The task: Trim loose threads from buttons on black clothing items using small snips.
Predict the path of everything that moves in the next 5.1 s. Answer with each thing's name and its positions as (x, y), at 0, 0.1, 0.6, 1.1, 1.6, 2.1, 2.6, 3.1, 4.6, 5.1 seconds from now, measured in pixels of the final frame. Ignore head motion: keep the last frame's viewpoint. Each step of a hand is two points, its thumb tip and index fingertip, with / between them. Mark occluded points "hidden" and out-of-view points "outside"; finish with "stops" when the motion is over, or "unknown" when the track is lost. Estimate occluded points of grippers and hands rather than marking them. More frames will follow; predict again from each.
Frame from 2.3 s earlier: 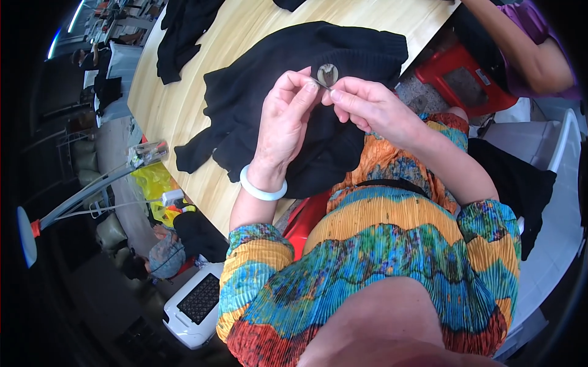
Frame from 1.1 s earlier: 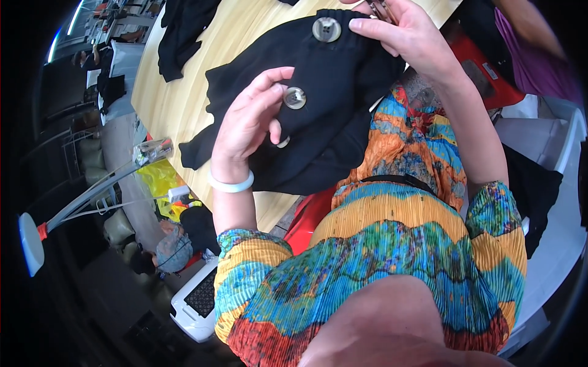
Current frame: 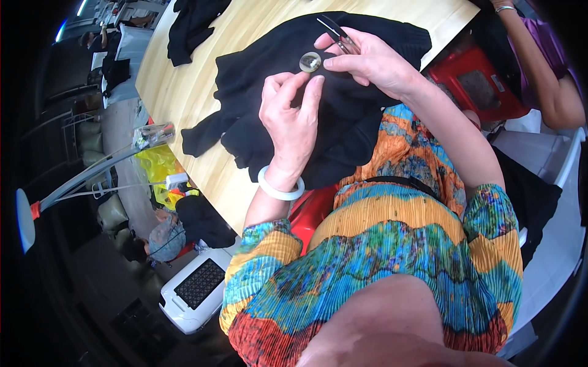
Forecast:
small metal thread snips: (342, 39) (341, 40) (359, 33) (341, 76) (346, 68) (340, 69) (334, 68) (334, 68) (339, 42) outside
left hand: (318, 84)/(308, 76) (318, 79)/(309, 74) (309, 70)/(313, 70) (311, 66)/(316, 67) (315, 71)/(312, 60) (310, 65)/(306, 60) (303, 64)/(300, 58) (310, 66)/(304, 52) (259, 46)/(273, 48) (287, 79)/(286, 48)
right hand: (325, 62)/(320, 49) (325, 63)/(321, 50) (344, 42)/(346, 28) (348, 76)/(344, 91) (355, 68)/(348, 83) (349, 68)/(343, 82) (340, 67)/(336, 80) (341, 66)/(336, 81) (329, 60)/(323, 35) (350, 7)/outside

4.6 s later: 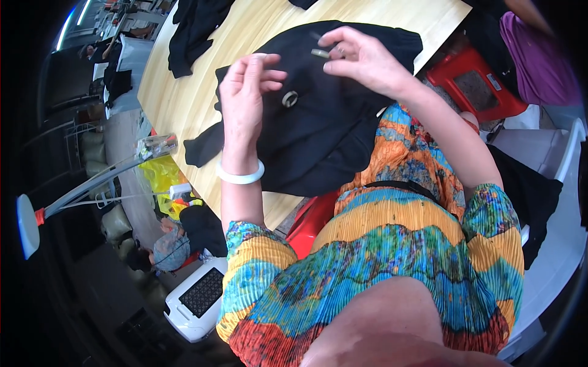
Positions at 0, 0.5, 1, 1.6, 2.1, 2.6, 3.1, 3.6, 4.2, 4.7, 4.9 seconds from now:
small metal thread snips: (334, 50) (363, 3) (348, 58) (340, 47) (346, 68) (343, 72) (337, 73) (314, 70) (328, 71) (327, 59) (326, 63)
left hand: (257, 56)/(270, 58) (285, 88)/(283, 58) (300, 89)/(299, 61) (303, 87)/(306, 62) (307, 76)/(303, 55) (299, 78)/(299, 63) (287, 72)/(290, 67) (281, 61)/(289, 58) (278, 58)/(285, 58) (286, 90)/(272, 72) (296, 88)/(286, 68)
right hand: (325, 68)/(319, 44) (342, 16)/(339, 8) (337, 84)/(330, 48) (325, 65)/(319, 41) (349, 78)/(352, 64) (347, 82)/(345, 68) (339, 82)/(341, 69) (316, 79)/(321, 66) (316, 89)/(315, 49) (319, 80)/(317, 52) (320, 83)/(315, 61)

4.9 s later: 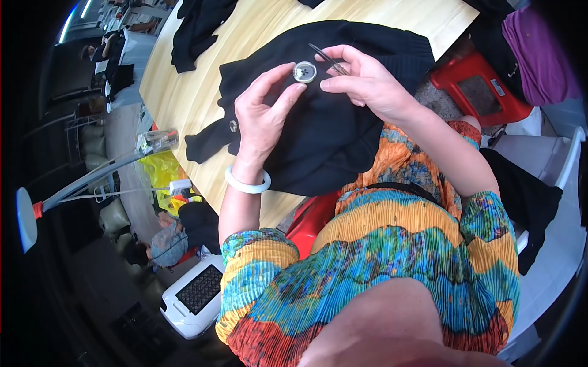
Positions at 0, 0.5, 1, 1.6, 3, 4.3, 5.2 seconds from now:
black buttoned sweater: (312, 107) (315, 105) (312, 106) (312, 109) (325, 108) (325, 107) (318, 106)
small metal thread snips: (332, 62) (344, 57) (345, 59) (311, 75) (355, 36) hidden (308, 64)
left hand: (301, 86)/(291, 66) (302, 69)/(301, 62) (280, 70)/(287, 68) (267, 116)/(280, 94) (301, 91)/(299, 89) (289, 113)/(303, 97) (294, 101)/(291, 80)
right hand: (325, 82)/(321, 60) (334, 77)/(329, 55) (339, 80)/(332, 61) (321, 90)/(292, 78) (352, 73)/(333, 42) (355, 15)/(348, 4) (305, 83)/(298, 65)

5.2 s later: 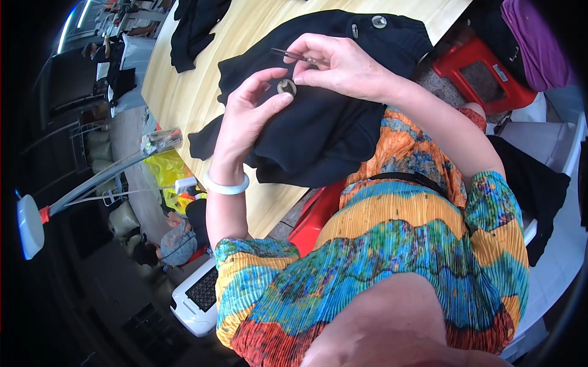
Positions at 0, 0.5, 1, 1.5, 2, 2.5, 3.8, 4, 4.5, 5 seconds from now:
black buttoned sweater: (314, 99) (309, 103) (309, 103) (309, 103) (309, 103) (309, 103) (304, 104) (305, 102) (312, 96) (284, 115)
small metal thread snips: (301, 58) (305, 57) (310, 76) (293, 86) (318, 59) (314, 72) (303, 117) (300, 117) (299, 76) outside
left hand: (289, 96)/(286, 75) (285, 95)/(281, 86) (273, 86)/(274, 88) (266, 81)/(271, 83) (238, 106)/(215, 92) (284, 111)/(290, 100) (258, 103)/(259, 96) (258, 106)/(258, 102) (252, 103)/(274, 107) (256, 123)/(249, 98)
right hand: (299, 76)/(291, 59) (303, 71)/(297, 61) (305, 81)/(307, 68) (294, 95)/(299, 82) (311, 69)/(313, 55) (309, 83)/(305, 65) (287, 100)/(282, 116) (288, 110)/(286, 115) (301, 100)/(276, 74) (305, 54)/(239, 2)

